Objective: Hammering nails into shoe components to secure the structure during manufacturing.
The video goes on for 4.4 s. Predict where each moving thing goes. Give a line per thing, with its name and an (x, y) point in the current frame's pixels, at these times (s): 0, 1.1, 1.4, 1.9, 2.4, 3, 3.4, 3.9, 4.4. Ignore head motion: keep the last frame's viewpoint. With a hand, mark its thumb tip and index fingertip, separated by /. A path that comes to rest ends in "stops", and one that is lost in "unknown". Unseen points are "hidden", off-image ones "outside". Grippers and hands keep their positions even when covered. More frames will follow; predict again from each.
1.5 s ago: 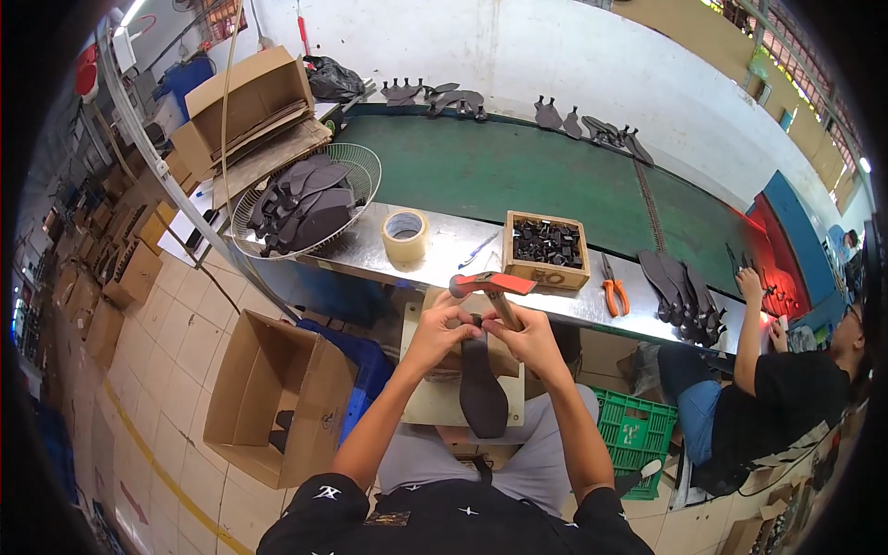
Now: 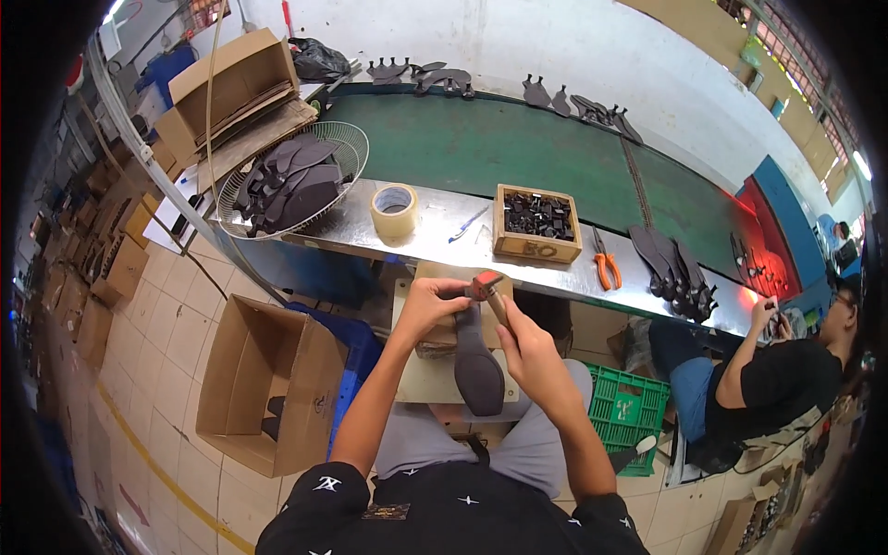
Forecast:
red-headed hammer: (495, 301) (509, 283) (452, 323) (463, 332) (463, 332) (463, 332) (463, 332) (463, 332) (473, 323)
dark high-heel shoe sole: (476, 361) (479, 409) (461, 443) (452, 485) (442, 504) (466, 398) (288, 171) (295, 175) hidden
dark high-heel shoe sole: hidden hidden hidden hidden hidden hidden hidden (589, 241) (445, 333)
small black heel tip: (470, 293) (482, 352) (492, 402) (525, 483) (526, 489) hidden hidden hidden hidden
left hand: (470, 302)/(470, 292) (483, 370)/(477, 361) (494, 427)/(474, 434) (513, 493)/(524, 504) (495, 518)/(503, 514) (466, 365)/(460, 362) (260, 183)/(233, 181) (545, 316)/(503, 243) (450, 294)/(404, 250)
right hand: (505, 329)/(512, 294) (519, 312)/(524, 273) (476, 362)/(462, 333) (529, 494)/(520, 462) (530, 503)/(515, 472) (542, 399)/(533, 412) (688, 306)/(697, 303) (599, 239)/(593, 239) (476, 355)/(508, 321)

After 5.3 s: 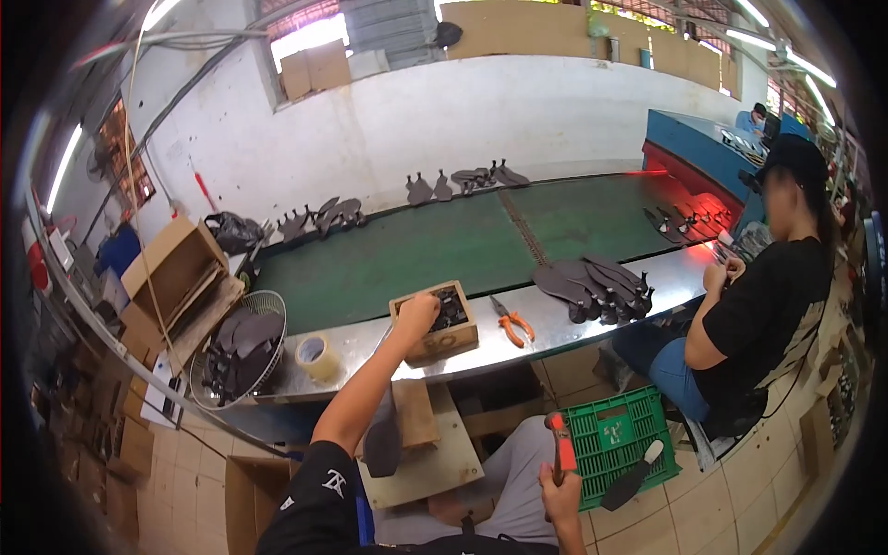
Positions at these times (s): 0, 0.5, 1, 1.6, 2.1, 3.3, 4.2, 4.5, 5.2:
red-headed hammer: (561, 455) (558, 466) (523, 440) (510, 440) (469, 383) (408, 370) (449, 381) (431, 386) (398, 419)
dark high-heel shoe sole: (382, 433) (382, 433) (382, 433) (382, 433) (388, 429) (416, 450) (419, 452) (416, 453) (423, 532)
small black heel tip: hidden hidden (462, 462) (452, 468) (435, 409) (388, 396) (394, 400) (388, 400) (400, 482)
left hand: (438, 308)/(437, 306) (431, 317)/(430, 309) (450, 477)/(452, 476) (445, 476)/(441, 459) (385, 390)/(360, 366) (393, 404)/(388, 392) (407, 420)/(362, 379) (401, 418)/(363, 375) (401, 499)/(414, 504)
right hand: (541, 467)/(545, 480) (543, 479)/(543, 482) (473, 472)/(462, 450) (459, 475)/(457, 461) (438, 417)/(440, 403) (400, 399)/(402, 378) (414, 426)/(409, 393) (403, 427)/(399, 395) (406, 435)/(391, 413)

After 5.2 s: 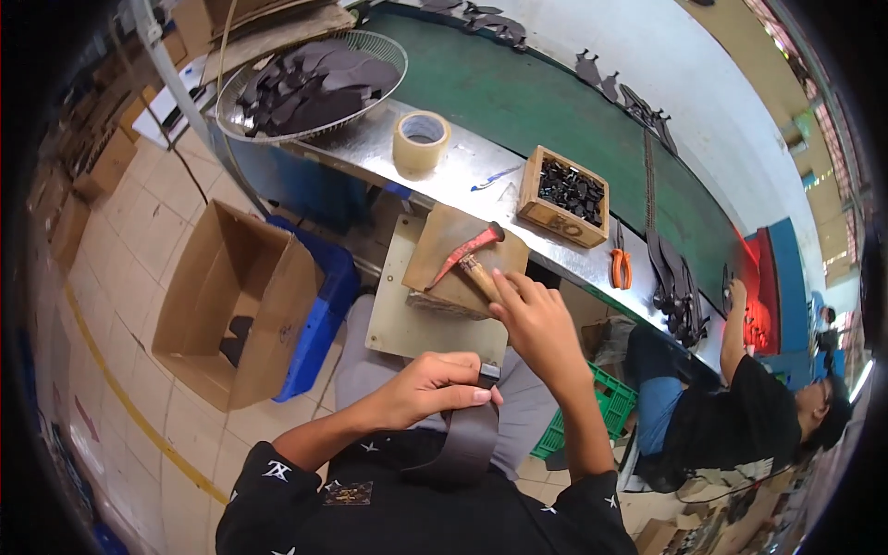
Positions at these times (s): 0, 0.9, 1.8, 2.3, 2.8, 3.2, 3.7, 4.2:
red-headed hammer: (476, 272) (490, 298) (490, 298) (477, 294) (586, 434) (567, 424) (570, 411) (582, 413)
dark high-heel shoe sole: (468, 437) (472, 184) (370, 65) stops
dark high-heel shoe sole: hidden hidden (588, 231) (412, 297) (469, 264) stops
left hand: (487, 397)/(487, 404) (409, 99)/(399, 117) (586, 285)/(593, 197) (432, 232)/(383, 166) (529, 180)/(539, 171) (537, 165)/(536, 160) (548, 172)/(550, 162) (575, 183)/(572, 186)
right hand: (498, 306)/(500, 272) (591, 319)/(576, 304) (632, 262)/(598, 251) (501, 343)/(516, 305) (565, 423)/(565, 425) (553, 422)/(545, 430) (559, 410)/(550, 420) (566, 409)/(557, 415)

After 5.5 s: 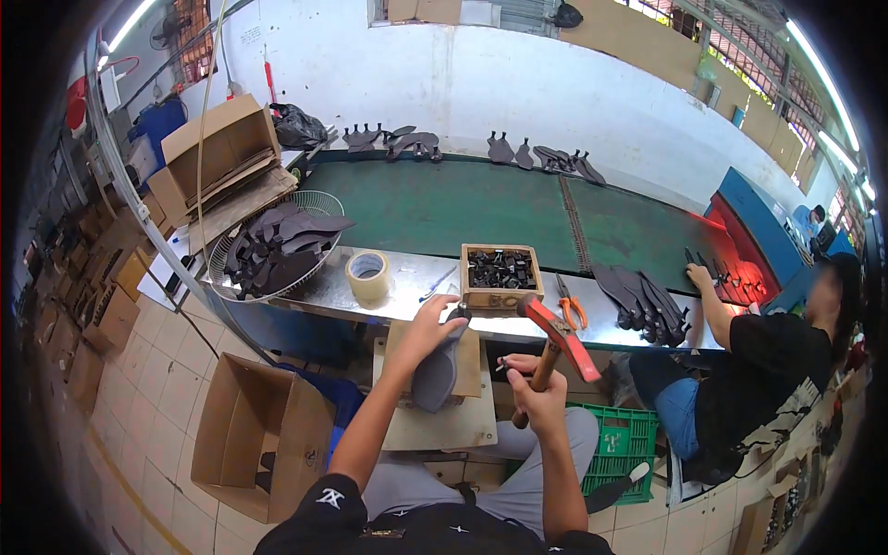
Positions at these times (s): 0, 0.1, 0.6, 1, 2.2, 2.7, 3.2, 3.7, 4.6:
red-headed hammer: (548, 359) (544, 350) (470, 327) (445, 343) (551, 348) (478, 352) (445, 365) (445, 373) (445, 373)
dark high-heel shoe sole: (438, 365) (440, 363) (454, 402) (455, 411) (453, 405) (455, 405) (453, 486) (453, 503) (326, 222)
small black heel tip: (501, 364) (501, 355) (447, 342) hidden (444, 345) (448, 343) (472, 428) (501, 474) hidden
left hand: (462, 314)/(459, 301) (469, 317)/(467, 300) (448, 351)/(444, 337) (450, 351)/(441, 335) (447, 363)/(432, 320) (449, 360)/(444, 337) (472, 442)/(463, 443) (487, 485)/(495, 502) (316, 238)/(306, 227)
right hand: (510, 375)/(509, 366) (511, 364)/(511, 354) (460, 346)/(462, 335) (463, 352)/(453, 338) (522, 384)/(515, 348) (476, 375)/(476, 364) (461, 383)/(461, 357) (502, 484)/(498, 468) (666, 315)/(677, 315)

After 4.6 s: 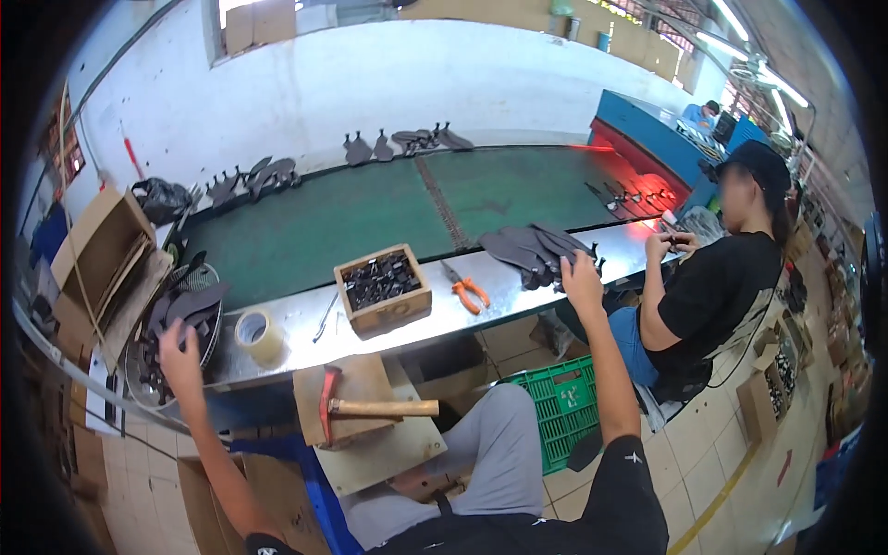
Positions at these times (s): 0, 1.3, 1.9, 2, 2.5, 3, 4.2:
dark high-heel shoe sole: hidden hidden (185, 323) (185, 323) (185, 323) (211, 339) (267, 435)
dark high-heel shoe sole: hidden (242, 265) (243, 264) (258, 257) (137, 231) (158, 304) (158, 304)
left hand: (187, 330)/(176, 322) (235, 276)/(227, 261) (230, 269)/(227, 271) (246, 261)/(246, 261) (145, 247)/(136, 249) (229, 304)/(223, 308) (268, 373)/(289, 363)
right hand: (563, 259)/(576, 253) (607, 295)/(606, 286) (633, 362)/(632, 371) (627, 367)/(627, 374) (615, 374)/(614, 374) (577, 397)/(576, 405) (370, 425)/(373, 361)

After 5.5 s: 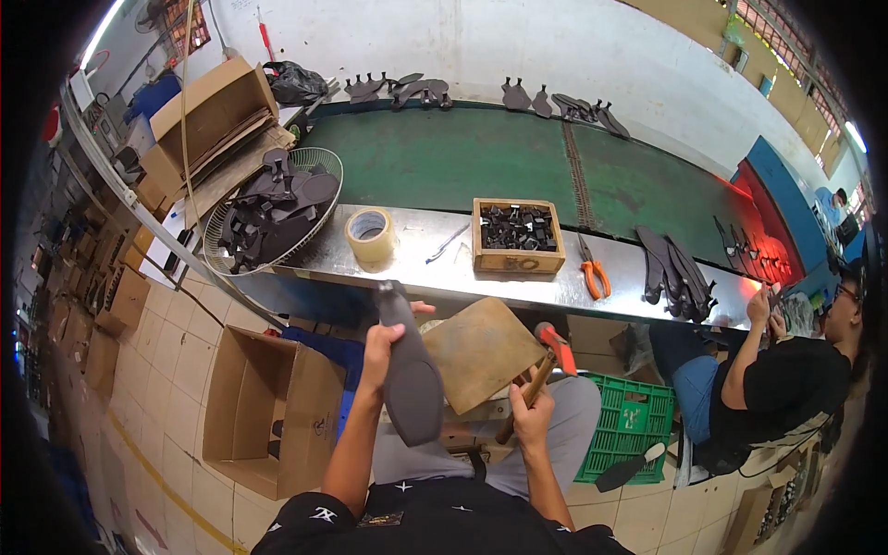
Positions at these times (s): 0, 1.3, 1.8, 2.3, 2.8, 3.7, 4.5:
red-headed hammer: (542, 372) (602, 409) (613, 374) (608, 396) (538, 328) (502, 321) (506, 350)
dark high-heel shoe sole: (408, 368) (485, 413) (485, 413) (485, 413) (460, 392) (472, 407) (474, 411)
small black heel tip: hidden hidden (537, 357) (513, 412) (492, 337) (470, 338) hidden
left hand: (397, 326)/(424, 312) (501, 230)/(495, 229) (524, 366)/(536, 349) (498, 422)/(499, 400) (462, 336)/(455, 317) (473, 349)/(467, 333) (475, 358)/(472, 326)
right hand: (515, 385)/(520, 395) (592, 409)/(592, 401) (574, 390)/(575, 367) (522, 419)/(523, 404) (501, 348)/(501, 337) (484, 357)/(484, 332) (502, 392)/(504, 357)

